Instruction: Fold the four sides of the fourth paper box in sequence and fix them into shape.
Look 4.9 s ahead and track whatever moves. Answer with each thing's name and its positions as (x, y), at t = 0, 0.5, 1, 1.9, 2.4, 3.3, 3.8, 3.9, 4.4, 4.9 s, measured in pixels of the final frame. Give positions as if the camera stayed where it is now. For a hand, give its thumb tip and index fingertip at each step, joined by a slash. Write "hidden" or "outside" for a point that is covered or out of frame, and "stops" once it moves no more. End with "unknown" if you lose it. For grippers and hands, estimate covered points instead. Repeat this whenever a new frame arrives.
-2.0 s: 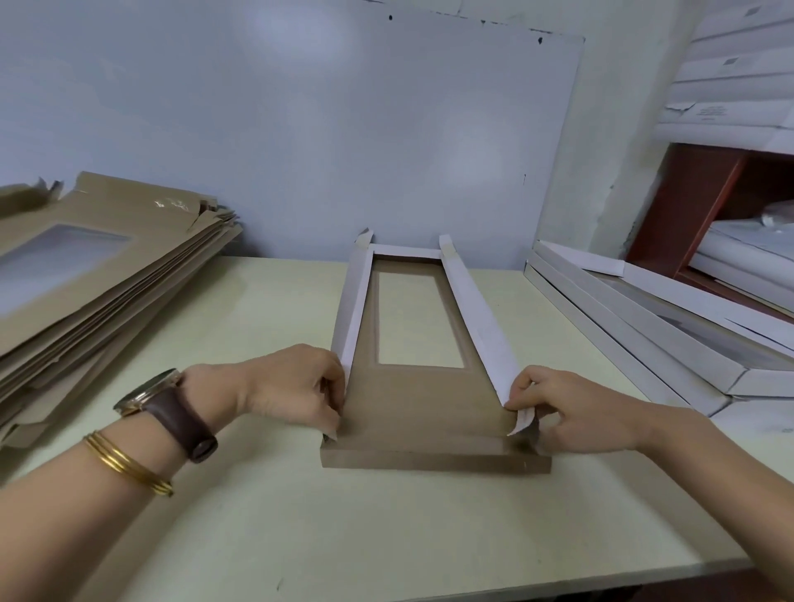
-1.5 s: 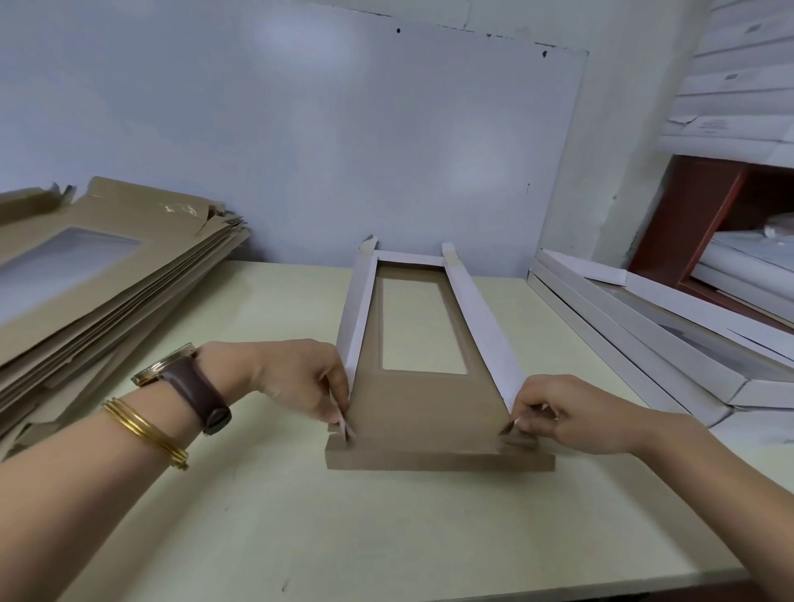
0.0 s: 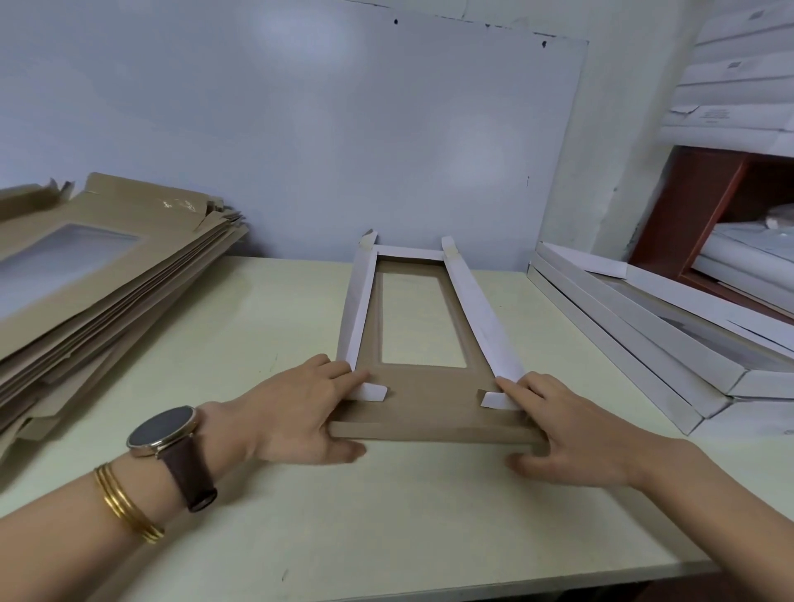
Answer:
left hand: (368, 447)/(372, 383) (353, 387)/(355, 395) (361, 379)/(348, 350) (364, 373)/(364, 356) (361, 370)/(374, 369) (350, 373)/(358, 378) (443, 390)/(444, 395) (459, 387)/(460, 392) (463, 388)/(460, 398) (465, 389)/(466, 400)
right hand: (509, 460)/(489, 385) (514, 404)/(501, 408) (501, 387)/(530, 352) (514, 369)/(508, 356) (501, 392)/(500, 384) (516, 389)/(511, 404) (515, 386)/(521, 401) (516, 390)/(522, 403) (500, 379)/(514, 369) (510, 383)/(517, 361)

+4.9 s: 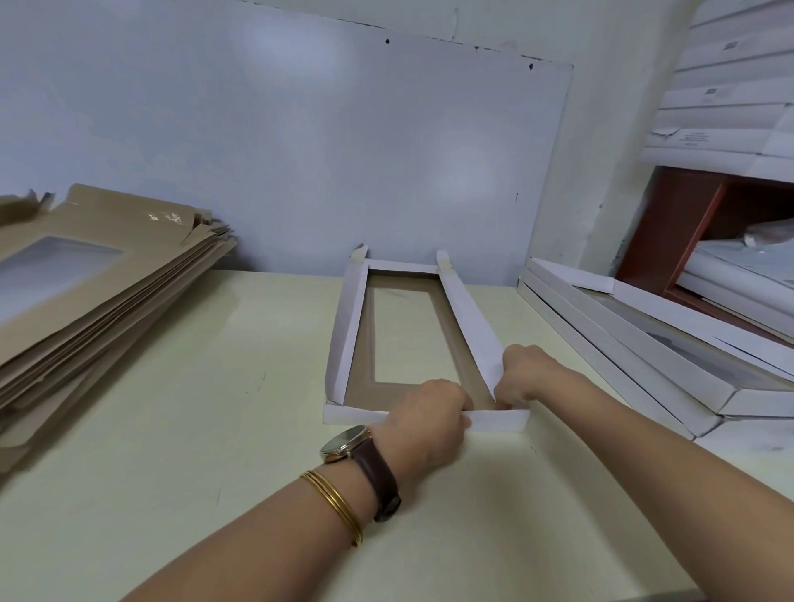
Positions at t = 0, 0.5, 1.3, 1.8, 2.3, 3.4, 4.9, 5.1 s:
left hand: (459, 409)/(460, 421) (458, 409)/(462, 421) (461, 410)/(461, 419) (461, 411)/(462, 423) (460, 412)/(460, 423) (466, 413)/(452, 408) (342, 384)/(336, 369) (349, 375)/(342, 367)
right hand: (503, 401)/(510, 380) (506, 389)/(505, 377) (509, 395)/(500, 394) (509, 395)/(500, 387) (511, 392)/(501, 392) (463, 404)/(482, 411) (388, 414)/(362, 422) (389, 417)/(364, 428)

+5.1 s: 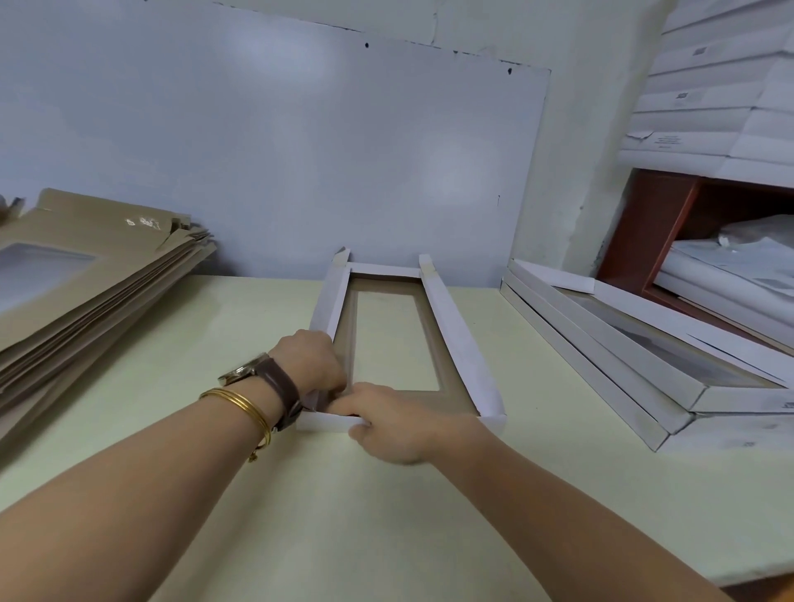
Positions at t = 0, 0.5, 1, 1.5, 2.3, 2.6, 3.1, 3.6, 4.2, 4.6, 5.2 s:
white paper box with clear window: (392, 346) (392, 347) (393, 347) (391, 346) (392, 347) (391, 347) (392, 347) (388, 348) (381, 367) (360, 360) (361, 361)
left hand: (328, 380)/(321, 372) (325, 377)/(322, 373) (321, 387)/(323, 383) (312, 394)/(318, 394) (297, 401)/(315, 397) (299, 404)/(315, 401) (299, 399)/(315, 389) (297, 398)/(309, 396) (248, 381)/(276, 386) (362, 406)/(369, 386) (287, 426)/(300, 423)
right hand: (367, 422)/(342, 434) (366, 421)/(322, 421) (364, 419)/(322, 421) (361, 421)/(319, 416) (363, 423)/(320, 424) (356, 421)/(316, 419) (352, 423)/(316, 415) (467, 428)/(466, 423) (446, 428)/(447, 425) (354, 431)/(374, 427) (449, 389)/(451, 398)

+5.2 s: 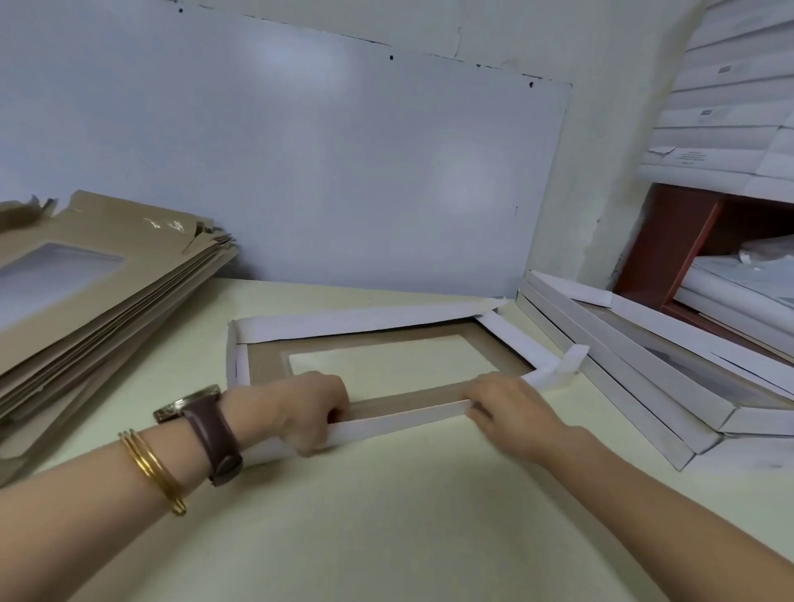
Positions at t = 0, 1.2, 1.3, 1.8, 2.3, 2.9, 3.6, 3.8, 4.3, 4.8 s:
white paper box with clear window: (385, 369) (428, 366) (428, 364) (409, 359) (400, 356) (400, 357) (402, 359) (403, 360) (403, 369) (403, 362)
left hand: (312, 431)/(325, 428) (382, 410)/(393, 417) (373, 408)/(382, 419) (329, 401)/(332, 398) (325, 399)/(326, 396) (312, 400)/(340, 412) (360, 414)/(328, 434) (354, 399)/(311, 418) (327, 480)/(322, 455) (299, 474)/(318, 448)
right hand: (471, 400)/(473, 408) (395, 415)/(407, 421) (390, 415)/(400, 422) (433, 407)/(453, 430) (497, 427)/(489, 436) (523, 441)/(472, 435) (491, 426)/(524, 443) (502, 415)/(513, 442) (514, 479)/(516, 482) (511, 459)/(505, 453)

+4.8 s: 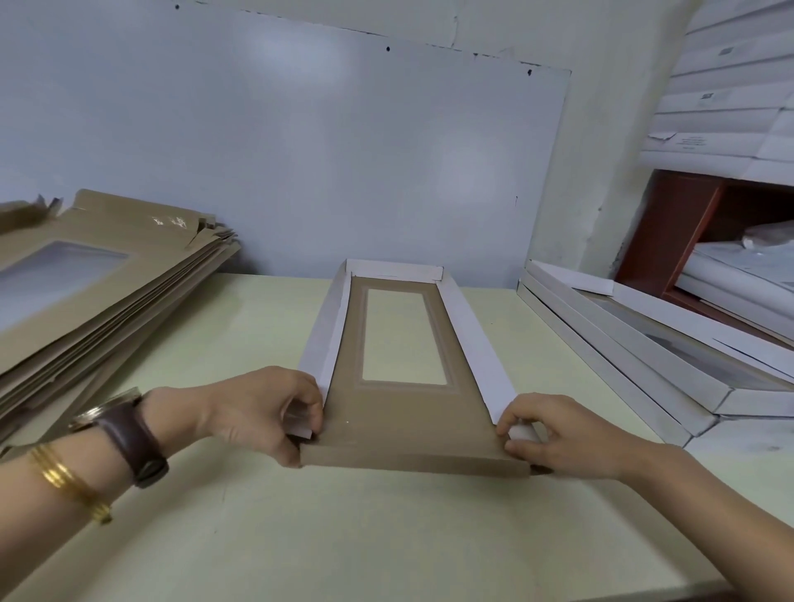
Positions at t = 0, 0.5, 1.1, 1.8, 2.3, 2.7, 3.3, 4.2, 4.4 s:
left hand: (301, 459)/(319, 434) (292, 422)/(325, 414) (308, 420)/(329, 414) (303, 404)/(324, 408) (321, 386)/(330, 397) (337, 420)/(329, 403) (336, 419)/(314, 379) (362, 415)/(322, 389) (378, 410)/(338, 398)
right hand: (509, 443)/(502, 437) (546, 443)/(499, 422) (528, 432)/(501, 427) (524, 423)/(501, 428) (525, 431)/(489, 426) (521, 425)/(497, 417) (492, 399)/(507, 400) (476, 407)/(478, 407) (476, 410)/(476, 408)

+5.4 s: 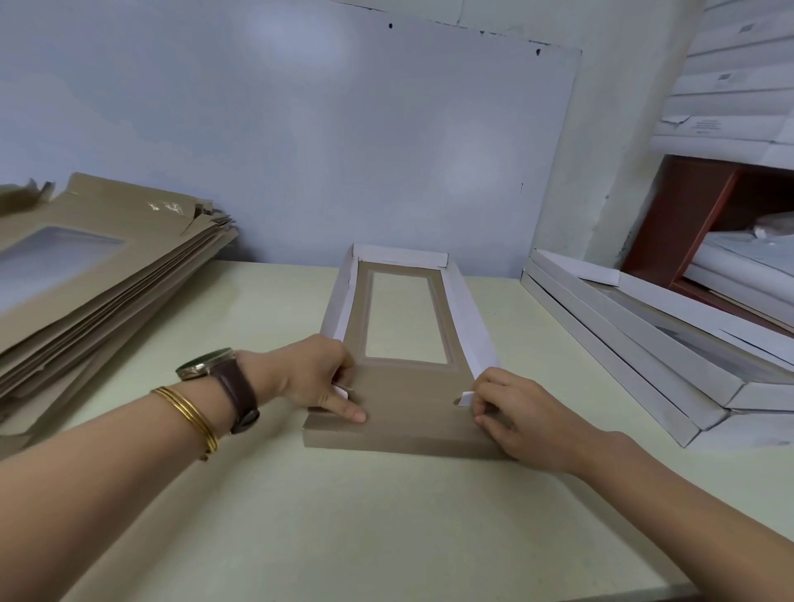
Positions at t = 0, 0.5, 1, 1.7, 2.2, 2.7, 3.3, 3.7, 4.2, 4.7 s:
left hand: (365, 417)/(332, 383) (338, 386)/(330, 378) (359, 381)/(331, 391) (337, 387)/(331, 387) (336, 352)/(348, 343) (338, 357)/(346, 361) (335, 347)/(352, 353) (377, 379)/(376, 383) (426, 381)/(415, 386) (425, 384)/(416, 390)
right hand: (485, 413)/(486, 417) (482, 409)/(484, 415) (489, 437)/(479, 415) (494, 393)/(497, 404) (485, 373)/(483, 365) (480, 372)/(471, 372) (473, 376)/(475, 391) (477, 386)/(482, 400) (485, 379)/(467, 386) (481, 380)/(497, 371)

